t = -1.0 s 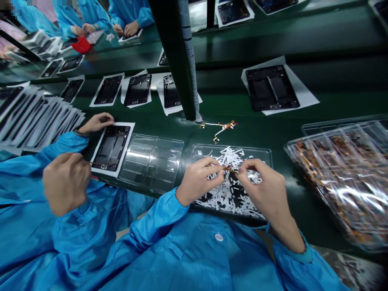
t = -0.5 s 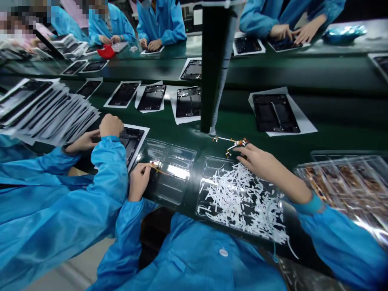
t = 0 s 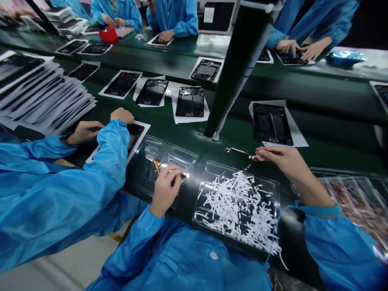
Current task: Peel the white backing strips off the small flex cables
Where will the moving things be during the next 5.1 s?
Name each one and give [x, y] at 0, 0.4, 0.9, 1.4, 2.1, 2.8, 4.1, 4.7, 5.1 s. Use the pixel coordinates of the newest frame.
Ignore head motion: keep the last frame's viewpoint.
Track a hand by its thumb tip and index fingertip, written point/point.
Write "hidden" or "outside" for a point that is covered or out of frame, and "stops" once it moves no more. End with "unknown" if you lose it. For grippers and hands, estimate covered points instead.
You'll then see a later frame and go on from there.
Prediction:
orange flex cable: [250, 161] [260, 159] [258, 193] [260, 198] [249, 197] [253, 206] [259, 206] stops
left hand: [178, 174]/[184, 171] [239, 182]/[245, 176] [261, 196]/[262, 193] [261, 200]/[263, 196] [247, 194]/[249, 195] [251, 195]/[255, 195] [244, 194]/[249, 191] [253, 196]/[256, 189] [261, 207]/[262, 200]
right hand: [258, 149]/[254, 152] [269, 159]/[261, 163] [265, 201]/[259, 195] [265, 204]/[260, 201] [257, 207]/[249, 201] [260, 209]/[255, 206] [266, 213]/[259, 210] [261, 212]/[254, 210] [263, 213]/[254, 208]

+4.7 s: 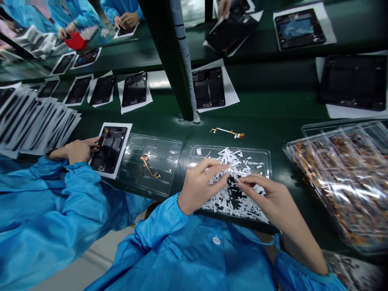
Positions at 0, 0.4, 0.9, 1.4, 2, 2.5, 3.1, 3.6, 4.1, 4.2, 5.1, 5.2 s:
orange flex cable: [234, 181] [237, 180] [238, 181] [234, 192] [249, 192] [243, 182] [236, 174] [234, 170] [234, 171] [234, 172] [230, 170] [229, 172]
left hand: [226, 172]/[229, 164] [236, 180]/[237, 173] [237, 182]/[236, 177] [222, 187]/[226, 188] [249, 199]/[249, 193] [241, 184]/[239, 173] [232, 176]/[236, 167] [229, 168]/[225, 156] [229, 174]/[230, 160] [229, 175]/[230, 160] [227, 175]/[230, 166] [225, 176]/[230, 164]
right hand: [239, 186]/[235, 184] [239, 186]/[234, 183] [242, 186]/[238, 184] [240, 199]/[234, 196] [247, 201]/[244, 166] [250, 188]/[241, 168] [240, 178]/[239, 176] [235, 179]/[238, 184] [236, 173]/[233, 170] [235, 172]/[234, 175] stops

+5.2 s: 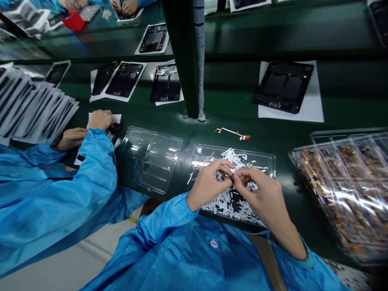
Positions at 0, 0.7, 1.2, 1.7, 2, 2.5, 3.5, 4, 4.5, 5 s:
orange flex cable: [232, 175] [236, 175] [236, 176] [157, 158] [152, 157] stops
orange flex cable: [233, 133] [233, 133] [233, 133] [233, 133] [229, 129] [217, 177] [239, 190] [238, 187] [234, 191] [236, 192]
left hand: [229, 180]/[234, 168] [240, 178]/[232, 167] [227, 181]/[226, 167] [140, 153]/[141, 147] [134, 157]/[135, 154] [205, 180]/[210, 176] [236, 197]/[241, 197] [237, 192]/[241, 192] [228, 189]/[232, 191] [235, 185]/[239, 185]
right hand: [238, 176]/[236, 180] [242, 187]/[239, 179] [246, 179]/[247, 181] [221, 138]/[226, 135] [215, 128]/[220, 131] [210, 184]/[207, 185] [244, 207]/[236, 199] [246, 204]/[239, 193] [241, 201]/[235, 195] [242, 195]/[238, 191]

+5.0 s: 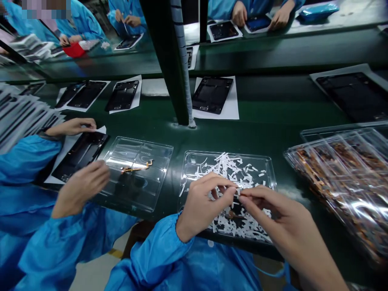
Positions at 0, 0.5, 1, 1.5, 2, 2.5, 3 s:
orange flex cable: [236, 200] [237, 189] [248, 193] [237, 197] [236, 193] [233, 194] hidden
left hand: [233, 189]/[237, 188] [230, 190]/[233, 183] [213, 184]/[220, 179] [210, 175]/[218, 170] [232, 192]/[236, 187] [228, 190]/[230, 191] [238, 198]/[241, 183]
right hand: [242, 200]/[238, 197] [241, 196]/[232, 187] [254, 196]/[251, 197] [239, 202]/[237, 201] [239, 199]/[230, 192] [240, 201]/[230, 193] unknown

